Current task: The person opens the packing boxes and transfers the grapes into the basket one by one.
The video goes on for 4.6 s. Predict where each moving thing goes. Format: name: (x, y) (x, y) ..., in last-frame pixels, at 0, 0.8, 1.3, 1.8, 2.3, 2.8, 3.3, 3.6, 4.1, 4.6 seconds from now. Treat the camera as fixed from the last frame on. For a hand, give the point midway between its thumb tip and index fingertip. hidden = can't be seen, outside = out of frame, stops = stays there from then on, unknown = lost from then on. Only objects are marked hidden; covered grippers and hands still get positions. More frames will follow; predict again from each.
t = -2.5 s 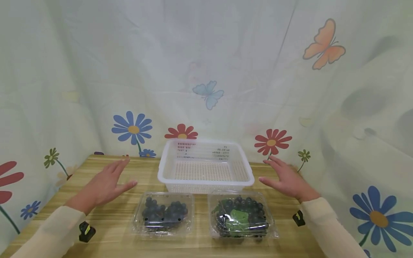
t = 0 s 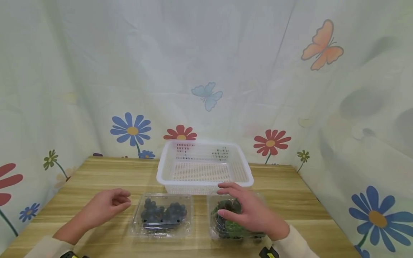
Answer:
left hand: (130, 198) (130, 206) (132, 210) (134, 211) stops
right hand: (213, 201) (190, 213) (176, 217) (169, 224) (167, 222) (165, 223) (165, 226) stops

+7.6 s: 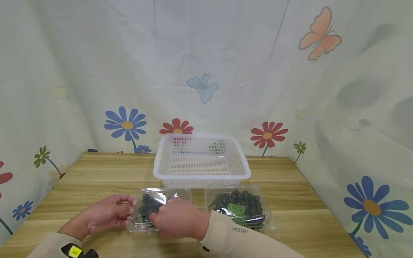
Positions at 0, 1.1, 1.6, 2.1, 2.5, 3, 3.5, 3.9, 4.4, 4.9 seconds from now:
right hand: (160, 223) (158, 218) (155, 218) (155, 217) (154, 215) (154, 215) (151, 216) stops

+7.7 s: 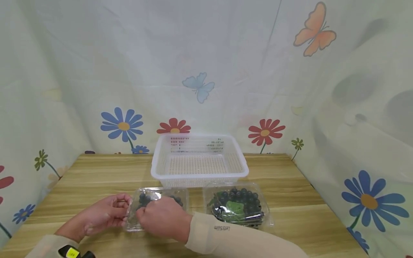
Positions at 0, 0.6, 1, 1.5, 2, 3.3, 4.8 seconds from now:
right hand: (145, 213) (142, 212) (142, 211) (140, 214) (139, 214) (141, 218) (151, 195)

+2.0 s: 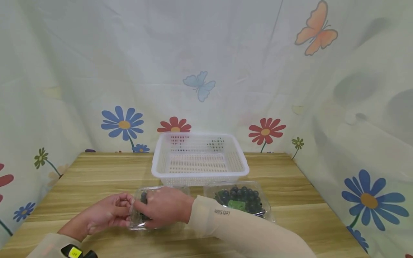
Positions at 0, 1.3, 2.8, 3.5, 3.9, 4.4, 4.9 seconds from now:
clear plastic clamshell box: (161, 208) (160, 208) (158, 208) (160, 207) (160, 206) (158, 208) (151, 214)
small bunch of dark grapes: (160, 208) (160, 208) (160, 208) (160, 208) (160, 208) (156, 215) (143, 221)
left hand: (132, 206) (132, 206) (132, 207) (134, 217) (136, 221) (128, 225) (113, 217)
right hand: (140, 213) (141, 217) (152, 194) (154, 180) (154, 178) stops

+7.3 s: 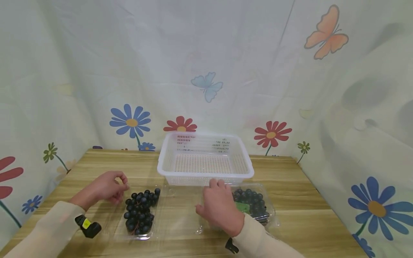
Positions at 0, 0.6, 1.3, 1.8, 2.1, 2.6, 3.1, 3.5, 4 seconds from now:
left hand: (127, 185) (126, 183) (122, 197) stops
right hand: (199, 205) (198, 207) (192, 202) (181, 197) (168, 196) (158, 195) (147, 187) (141, 184) (135, 189)

